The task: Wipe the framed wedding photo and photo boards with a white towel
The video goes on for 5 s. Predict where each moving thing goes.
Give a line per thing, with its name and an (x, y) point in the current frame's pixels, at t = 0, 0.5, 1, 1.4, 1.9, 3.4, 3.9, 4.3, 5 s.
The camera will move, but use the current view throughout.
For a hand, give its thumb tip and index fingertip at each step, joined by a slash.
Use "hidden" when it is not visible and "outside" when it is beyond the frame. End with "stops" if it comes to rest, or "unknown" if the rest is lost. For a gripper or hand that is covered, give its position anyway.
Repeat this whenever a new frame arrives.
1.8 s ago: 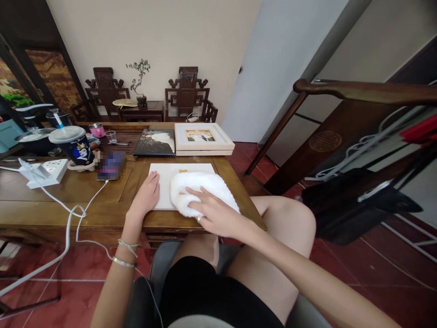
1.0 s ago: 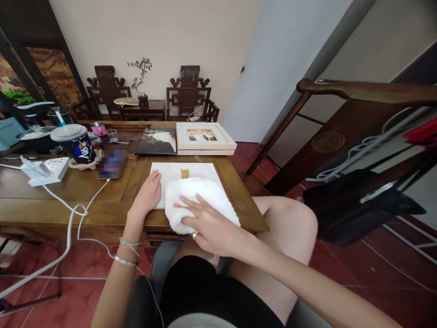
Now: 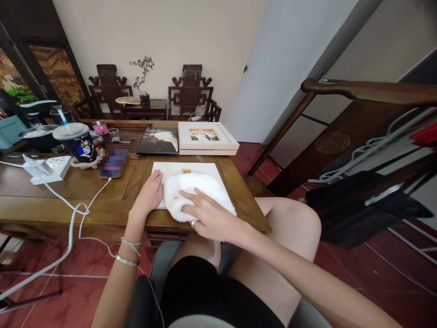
white towel: (197, 195) (183, 174) (206, 195) (181, 162) (206, 165) (229, 188) (219, 170) (223, 179) (205, 165)
left hand: (161, 183)/(165, 174) (156, 168)/(159, 162) (165, 179)/(167, 176) stops
right hand: (196, 218)/(180, 217) (173, 193)/(163, 190) (211, 218)/(198, 220) (172, 168)/(168, 172) (197, 165)/(196, 168) (234, 209)/(229, 214) (216, 181)/(214, 185) (224, 196)/(217, 200) (195, 175)/(190, 178)

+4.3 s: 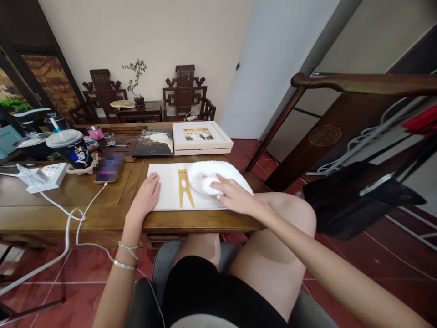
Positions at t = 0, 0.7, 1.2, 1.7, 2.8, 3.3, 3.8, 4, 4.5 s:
white towel: (217, 178) (199, 166) (205, 202) (220, 173) (260, 172) (234, 172) (214, 172) (218, 181) (218, 181)
white photo board with couple portrait: (184, 186) (184, 186) (184, 186) (184, 186) (220, 155) (199, 175) (155, 149) (152, 138) (146, 120)
left hand: (160, 183)/(163, 177) (159, 183)/(162, 177) (158, 184)/(159, 176) (153, 180)/(147, 171) (166, 176)/(152, 167) (179, 193)/(186, 197) (135, 161)/(137, 149) (139, 147)/(143, 139) (150, 136)/(153, 137)
right hand: (219, 195)/(212, 199) (189, 176)/(185, 179) (213, 225)/(203, 231) (211, 183)/(211, 186) (225, 165)/(228, 164) unknown

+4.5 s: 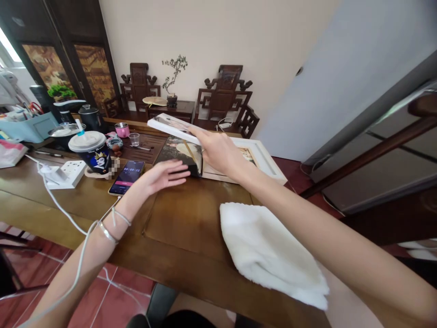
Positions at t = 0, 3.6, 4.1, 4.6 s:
white towel: (270, 251) (271, 238) (282, 240) (288, 237)
white photo board with couple portrait: (179, 132) (180, 153) stops
dark photo board with bride in gown: (179, 155) hidden (166, 257) (188, 238)
right hand: (203, 145)/(184, 129) (259, 252)/(248, 242) (288, 265)/(267, 252) (318, 277)/(298, 276)

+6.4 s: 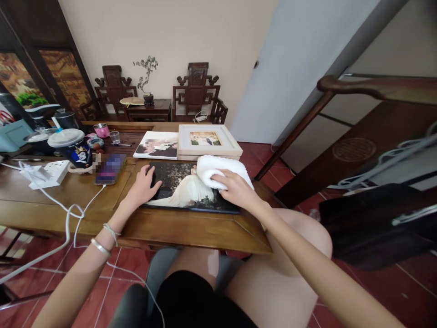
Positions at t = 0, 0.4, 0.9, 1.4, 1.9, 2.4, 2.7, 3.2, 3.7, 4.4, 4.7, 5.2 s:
white towel: (224, 173) (224, 182) (220, 172) (228, 205) (215, 167) (218, 174) (228, 217) (215, 166) (228, 216) (214, 179) (219, 213) (197, 169)
left hand: (161, 181)/(155, 168) (163, 186)/(163, 176) (162, 191)/(163, 179) (161, 191)/(162, 179) (163, 191)/(162, 179) (163, 190)/(161, 179) (163, 190)/(161, 178) (161, 189)/(161, 177) (156, 187)/(158, 176) stops
right hand: (225, 189)/(207, 181) (228, 199)/(210, 194) (225, 187)/(209, 183) (243, 228)/(217, 225) (222, 180)/(208, 177) (226, 189)/(209, 186) (248, 245)/(221, 242) (218, 179)/(204, 174) (244, 244)/(219, 242) (217, 196)/(200, 191) (231, 241)/(204, 237) (193, 181)/(180, 176)

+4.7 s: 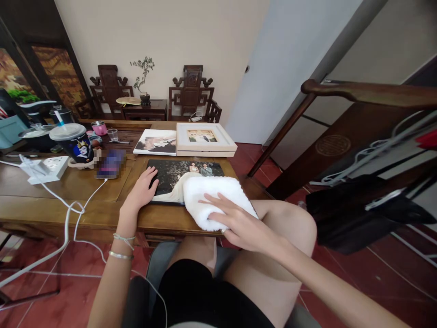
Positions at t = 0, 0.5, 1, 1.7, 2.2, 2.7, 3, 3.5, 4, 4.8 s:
white towel: (217, 200) (196, 162) (195, 193) (192, 192) (211, 174) (189, 195) (216, 179) (168, 159) (220, 170) (215, 159)
right hand: (229, 225)/(204, 223) (192, 174)/(180, 170) (200, 214)/(180, 210) (193, 212)/(174, 207) (205, 188)/(191, 181) (196, 216)/(177, 215) (216, 196)/(200, 190) (167, 167)/(154, 166) (225, 186)/(210, 183) (218, 169)/(208, 169)

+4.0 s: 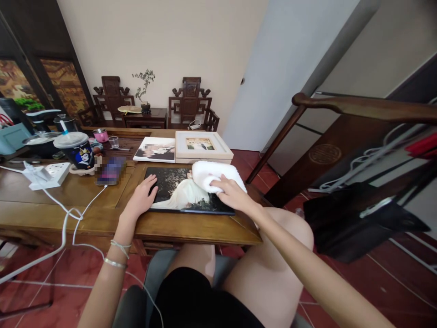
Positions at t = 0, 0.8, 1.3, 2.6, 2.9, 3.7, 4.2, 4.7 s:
white towel: (217, 178) (212, 167) (228, 208) (218, 195) (209, 169) (218, 201) (210, 168) (225, 212)
right hand: (222, 193)/(208, 190) (216, 177)/(206, 176) (245, 234)/(229, 235) (230, 217)/(214, 216) (212, 180)/(203, 180) (234, 226)/(218, 227) (212, 179)/(203, 180) (241, 241)/(222, 241)

